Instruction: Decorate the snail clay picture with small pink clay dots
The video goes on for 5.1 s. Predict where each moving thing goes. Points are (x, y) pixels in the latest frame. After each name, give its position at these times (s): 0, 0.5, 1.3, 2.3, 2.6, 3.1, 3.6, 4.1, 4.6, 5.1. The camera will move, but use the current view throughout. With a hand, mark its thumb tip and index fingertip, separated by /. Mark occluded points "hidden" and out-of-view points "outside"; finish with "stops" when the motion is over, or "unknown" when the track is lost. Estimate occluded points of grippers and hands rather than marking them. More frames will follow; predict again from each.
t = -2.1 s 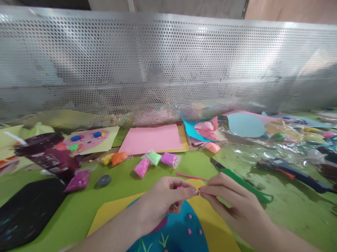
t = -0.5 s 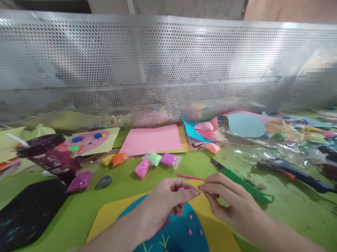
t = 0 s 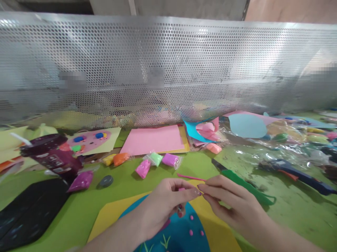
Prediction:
small pink clay lump: (182, 190) (181, 189) (161, 174) (142, 176) (137, 178) (128, 182) (120, 186) (123, 187) stops
tiny pink clay piece: (202, 193) (201, 193) hidden (167, 176) stops
left hand: (203, 190)/(198, 195) (201, 191)/(198, 196) (171, 176)/(170, 179) (154, 169)/(151, 176) (139, 178)/(138, 183) (126, 187)/(127, 188) (127, 184)/(132, 175) (158, 196)/(174, 234) (159, 197)/(177, 234) (140, 216)/(194, 209)
right hand: (210, 192)/(200, 192) (208, 194)/(202, 194) (199, 196)/(200, 200) (202, 196)/(206, 211) (206, 200)/(205, 212) (203, 186)/(197, 190) (194, 182)/(190, 186) outside outside (187, 178)/(185, 180)

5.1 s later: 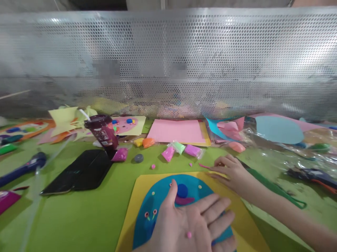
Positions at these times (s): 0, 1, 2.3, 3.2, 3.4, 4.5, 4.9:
cluster of pink clay dots: (189, 235) (191, 242) hidden outside outside (191, 236) (192, 237)
left hand: (184, 185)/(225, 193) (177, 182)/(203, 208) unknown
right hand: (212, 168)/(208, 171) (198, 229)/(187, 235) (207, 212)/(194, 209) (218, 189)/(215, 194) (221, 187)/(217, 188) unknown

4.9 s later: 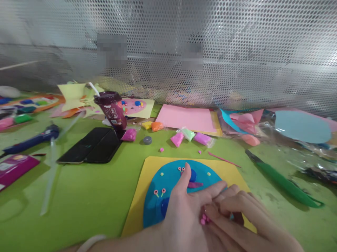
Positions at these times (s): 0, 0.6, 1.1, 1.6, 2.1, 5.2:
cluster of pink clay dots: (204, 219) (201, 219) (192, 206) (195, 207) (197, 205) (207, 212)
left hand: (189, 166)/(234, 180) (186, 165)/(230, 180) (182, 162)/(220, 173) (183, 161)/(223, 173) (188, 161)/(222, 171) (187, 162)/(229, 172)

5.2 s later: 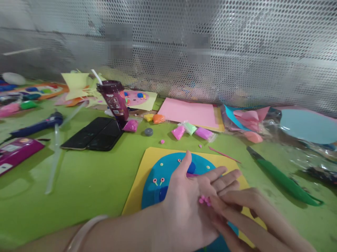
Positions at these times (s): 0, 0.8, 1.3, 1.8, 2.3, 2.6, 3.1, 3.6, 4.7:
cluster of pink clay dots: (205, 201) (206, 200) (232, 185) (232, 185) (234, 186) (232, 189) (224, 189) (229, 187) (226, 182)
left hand: (187, 154)/(229, 165) (192, 155)/(215, 164) (232, 176)/(227, 187) (232, 177)/(228, 190) (229, 180)/(228, 191) (234, 181)/(230, 187) (230, 177)/(226, 185) (229, 176)/(226, 186) (226, 175)/(224, 181)
right hand: (224, 212)/(210, 203) (220, 203)/(213, 199) (243, 191)/(235, 184) (242, 190)/(235, 185) (246, 188)/(239, 186) (243, 192)/(235, 190) (249, 188)/(244, 190) (246, 190)/(241, 190) (240, 192)/(226, 179)

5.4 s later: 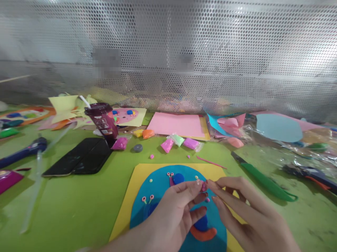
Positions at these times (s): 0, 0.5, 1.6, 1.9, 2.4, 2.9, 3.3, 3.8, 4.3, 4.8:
cluster of pink clay dots: (204, 187) (207, 190) (205, 195) (208, 195) (208, 194) (210, 195) (197, 176) (197, 175) (208, 191) (209, 192)
left hand: (202, 179)/(201, 183) (205, 183)/(205, 190) (204, 185)/(202, 194) (207, 186)/(205, 195) (206, 184)/(205, 194) (206, 187)/(210, 197) (195, 173)/(196, 175) (194, 173)/(194, 178) (205, 185)/(203, 190) (209, 187)/(207, 193)
right hand: (220, 199)/(206, 185) (216, 191)/(211, 194) (218, 188)/(214, 190) (215, 192)/(208, 193) (213, 197)/(204, 191) (214, 195)/(205, 194) (221, 202)/(220, 203) (216, 189)/(213, 196) (220, 191)/(210, 194) (216, 189)/(207, 191)

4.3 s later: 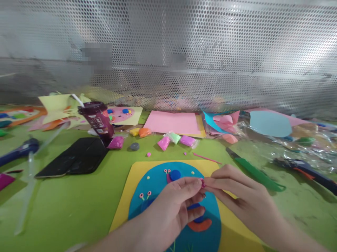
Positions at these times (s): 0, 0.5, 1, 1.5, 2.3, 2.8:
cluster of pink clay dots: (203, 184) (204, 185) (199, 180) (174, 211) (181, 239) (193, 248)
left hand: (200, 178)/(199, 184) (204, 181)/(202, 187) (198, 171)/(198, 177) (178, 211)/(177, 214) (185, 241)/(182, 238) (198, 247)/(195, 243)
right hand: (214, 183)/(204, 186) (210, 182)/(202, 184) (207, 185)/(202, 177) (208, 183)/(196, 182) (206, 194)/(191, 184) (206, 195)/(190, 185)

